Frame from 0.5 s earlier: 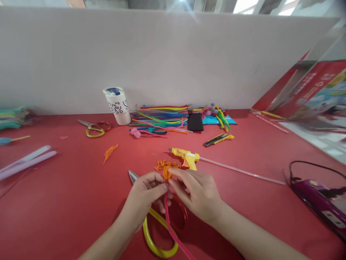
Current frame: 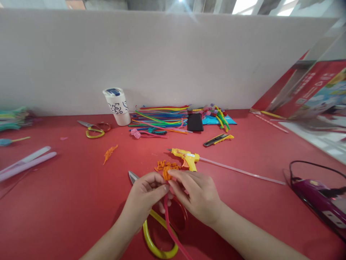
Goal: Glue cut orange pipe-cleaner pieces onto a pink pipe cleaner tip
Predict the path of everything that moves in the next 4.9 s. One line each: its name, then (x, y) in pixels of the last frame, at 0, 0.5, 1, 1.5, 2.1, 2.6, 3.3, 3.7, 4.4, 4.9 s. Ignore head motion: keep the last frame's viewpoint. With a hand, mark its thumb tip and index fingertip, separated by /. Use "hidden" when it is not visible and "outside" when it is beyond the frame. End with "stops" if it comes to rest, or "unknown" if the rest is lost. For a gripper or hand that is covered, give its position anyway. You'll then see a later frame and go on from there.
pink pipe cleaner with orange flower tip: (167, 178) (167, 178) (168, 178) (164, 189) (169, 189) (168, 184) (168, 183) (169, 183) (165, 189) (162, 194)
left hand: (171, 185)/(167, 189) (170, 184)/(166, 189) (168, 189)/(166, 194) (161, 190)/(168, 186) (163, 193)/(170, 195) (172, 191)/(166, 195) (171, 192)/(166, 197) (171, 192)/(167, 199) (158, 191)/(167, 188) (156, 194)/(163, 192)
right hand: (174, 181)/(168, 175) (173, 184)/(171, 177) (175, 185)/(172, 183) (181, 188)/(176, 182) (180, 199)/(178, 200) (176, 189)/(172, 184) (174, 189)/(171, 184) (175, 189)/(172, 185) (182, 197)/(178, 193) (183, 163)/(185, 167)

